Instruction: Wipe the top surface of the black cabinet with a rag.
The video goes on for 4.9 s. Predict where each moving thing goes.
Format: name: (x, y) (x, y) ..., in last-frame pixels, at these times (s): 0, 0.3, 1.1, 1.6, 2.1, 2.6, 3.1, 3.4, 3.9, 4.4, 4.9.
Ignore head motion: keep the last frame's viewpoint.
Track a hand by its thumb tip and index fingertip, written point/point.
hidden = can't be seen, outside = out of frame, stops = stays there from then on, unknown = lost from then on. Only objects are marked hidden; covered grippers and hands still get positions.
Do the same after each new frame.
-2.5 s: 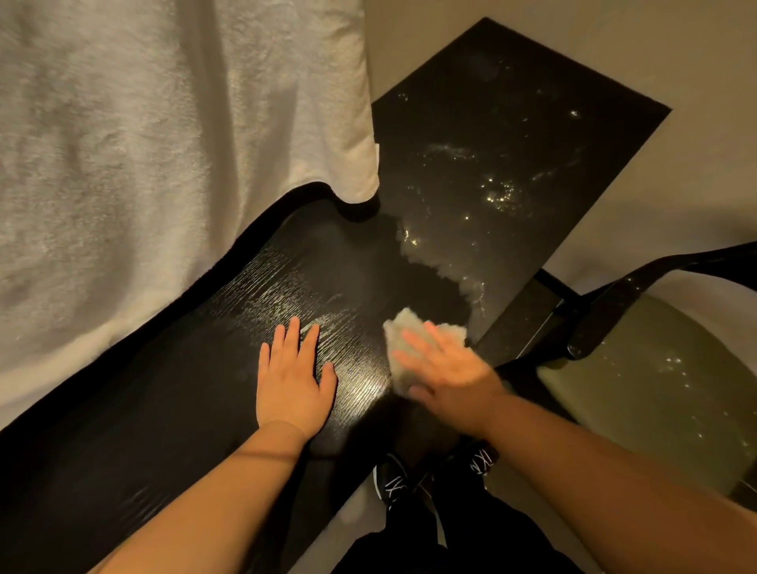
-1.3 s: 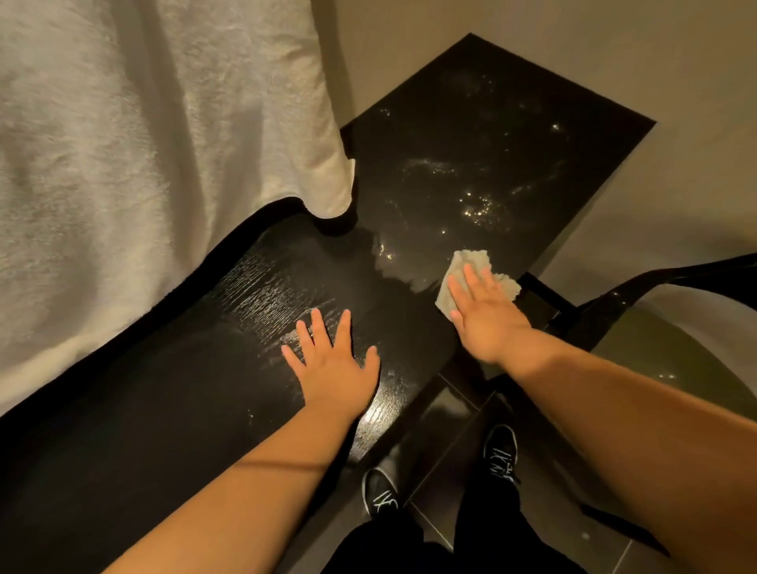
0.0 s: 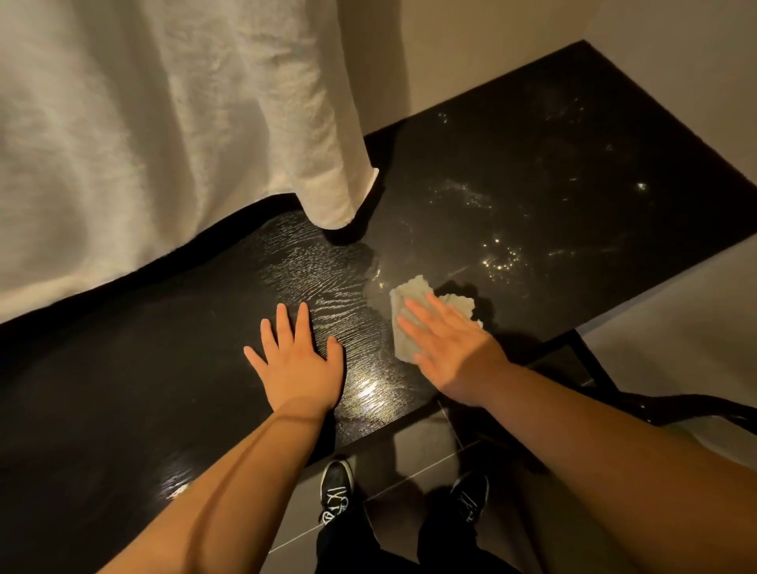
light grey rag: (427, 317) (409, 320) (439, 267) (432, 247) (421, 238) (403, 247) (394, 261) (381, 256) (372, 255) (390, 230) (392, 236)
left hand: (330, 337)/(301, 307) (330, 338)/(300, 308) (331, 336)/(301, 307) (330, 337)/(300, 307) (330, 335)/(301, 305) (330, 336)/(301, 305) (334, 333)/(307, 303) (332, 275)/(309, 246) stops
right hand: (421, 351)/(408, 317) (387, 355)/(380, 317) (418, 291)/(418, 262) (409, 267)/(411, 237) (396, 260)/(398, 232) (383, 277)/(377, 247) (383, 289)/(371, 255) (366, 289)/(353, 259) (362, 279)/(350, 259) (370, 256)/(362, 230) (380, 266)/(365, 240)

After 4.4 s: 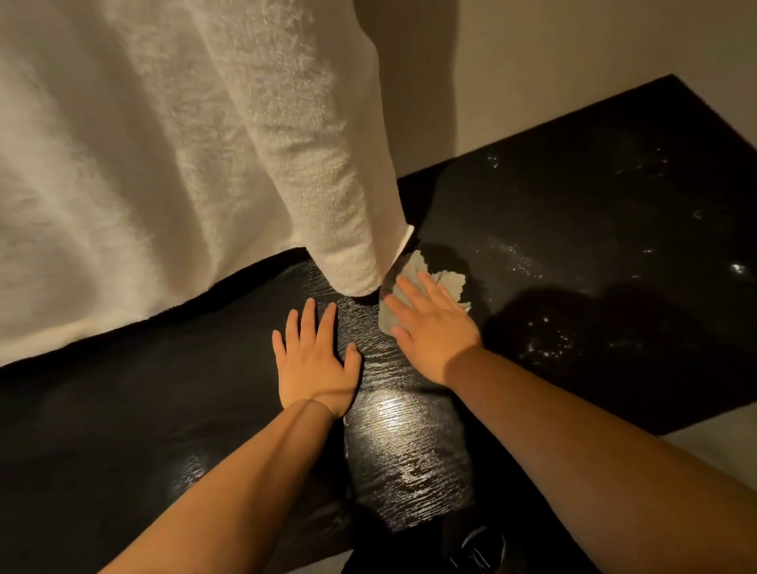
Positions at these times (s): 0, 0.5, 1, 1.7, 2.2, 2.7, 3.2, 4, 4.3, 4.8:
light grey rag: (420, 295) (421, 302) (449, 292) (464, 214) (466, 203) (466, 211) (488, 183) (470, 174) (427, 198) (450, 190)
left hand: (352, 342)/(329, 305) (350, 341)/(327, 304) (406, 321)/(400, 284) (420, 299)/(398, 257) (419, 301)/(399, 258) (420, 301)/(402, 258) (452, 276)/(423, 226) stops
right hand: (394, 324)/(388, 290) (404, 338)/(390, 302) (439, 320)/(421, 285) (440, 232)/(431, 207) (444, 224)/(435, 199) (446, 234)/(435, 205) (463, 203)/(457, 177) (450, 186)/(442, 163) (417, 216)/(410, 205) (437, 206)/(426, 188)

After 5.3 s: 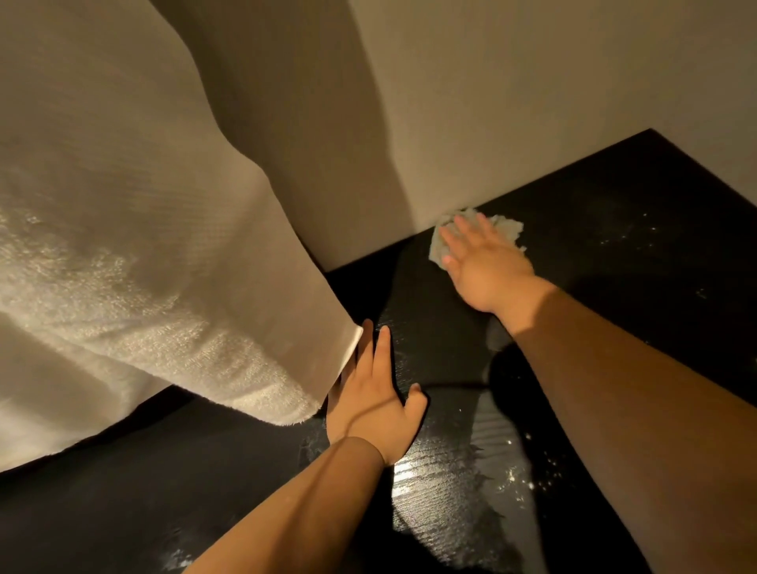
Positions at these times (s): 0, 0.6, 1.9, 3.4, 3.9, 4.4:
light grey rag: (473, 240) (505, 263) (518, 357) (606, 542) (652, 560) (680, 541)
left hand: (417, 380)/(382, 320) (418, 381)/(385, 320) (416, 376)/(383, 326) (430, 514)/(413, 446) stops
right hand: (449, 254)/(445, 224) (475, 280)/(477, 250) (493, 391)/(483, 344) outside/(555, 500) outside/(602, 537) outside/(628, 499)

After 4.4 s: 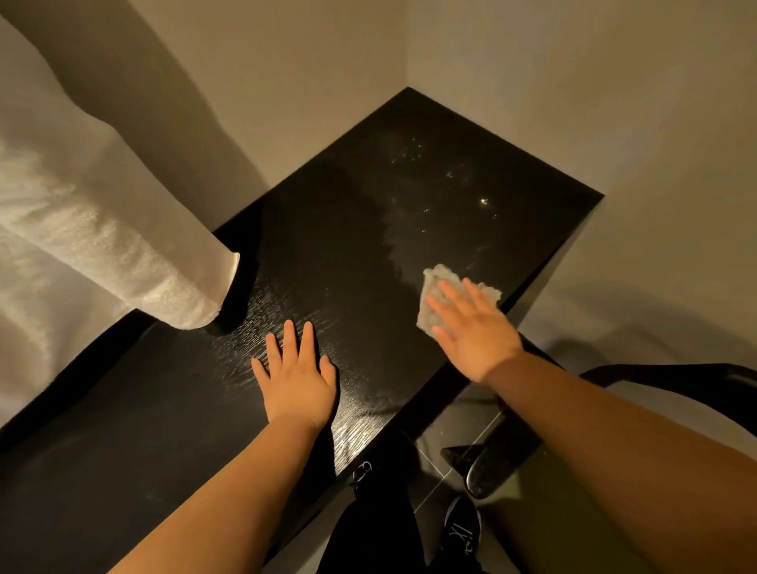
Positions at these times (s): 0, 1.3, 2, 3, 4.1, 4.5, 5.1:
light grey rag: (454, 301) (421, 288) (437, 235) (418, 218) (387, 221) (393, 179) (367, 196)
left hand: (322, 354)/(304, 323) (371, 287)/(350, 260) (370, 287)/(349, 259) (371, 289)/(350, 262) (351, 233)/(333, 205) (351, 235)/(332, 205) (351, 228)/(328, 201)
right hand: (438, 326)/(432, 297) (413, 319)/(398, 294) (420, 252)/(413, 231) (396, 240)/(392, 216) (373, 249)/(365, 231) (375, 196)/(369, 182) (356, 219)/(345, 202)

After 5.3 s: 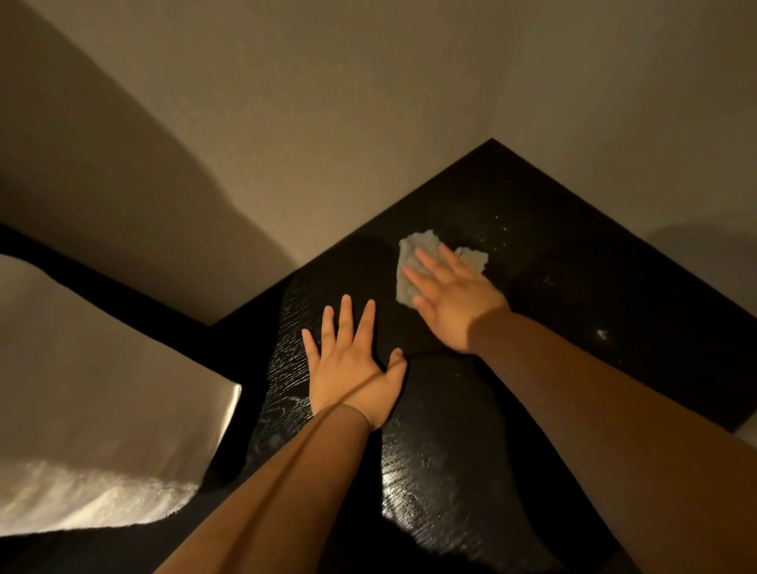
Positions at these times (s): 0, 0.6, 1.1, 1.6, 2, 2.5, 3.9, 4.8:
light grey rag: (435, 269) (423, 233) (437, 258) (417, 233) (418, 215) (443, 211) (500, 166) (497, 159)
left hand: (399, 346)/(369, 296) (399, 346)/(369, 296) (401, 347)/(371, 298) (367, 287)/(342, 248) (368, 286)/(344, 245) (367, 288)/(345, 246) (436, 247)/(413, 201) (438, 246)/(413, 198)
right hand: (416, 291)/(406, 258) (394, 253)/(393, 224) (410, 281)/(406, 249) (387, 256)/(388, 227) (389, 225)/(391, 204) (414, 227)/(414, 205) (473, 178)/(477, 154) (472, 173)/(481, 149)

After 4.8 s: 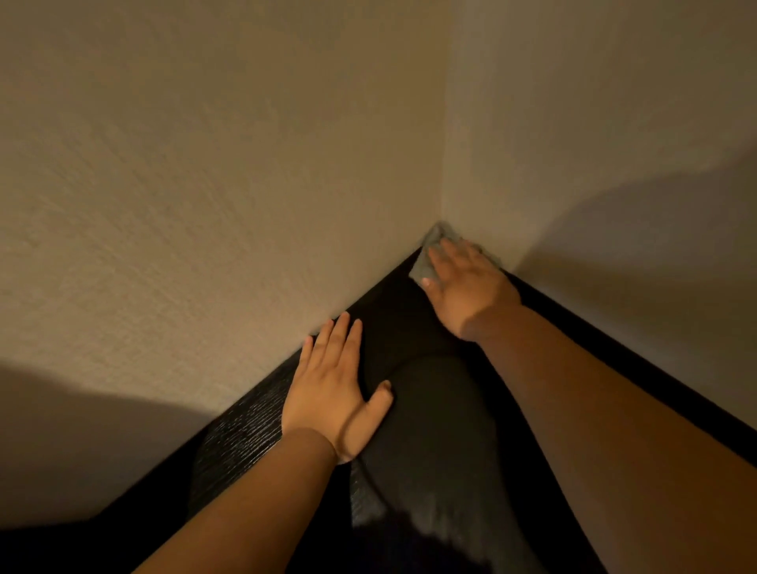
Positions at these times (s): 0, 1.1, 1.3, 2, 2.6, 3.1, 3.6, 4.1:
light grey rag: (450, 258) (548, 335) (523, 390) (578, 368) (600, 458) (604, 531) outside outside
left hand: (389, 378)/(357, 313) (388, 373)/(369, 317) (388, 372)/(369, 317) (388, 374)/(368, 318) (457, 537)/(438, 449) (463, 533)/(444, 446) (461, 526)/(444, 449) outside/(485, 550)
right hand: (423, 276)/(430, 245) (506, 355)/(519, 311) (490, 425)/(490, 364) (546, 388)/(549, 340) (562, 499)/(556, 425) outside/(556, 494) outside outside

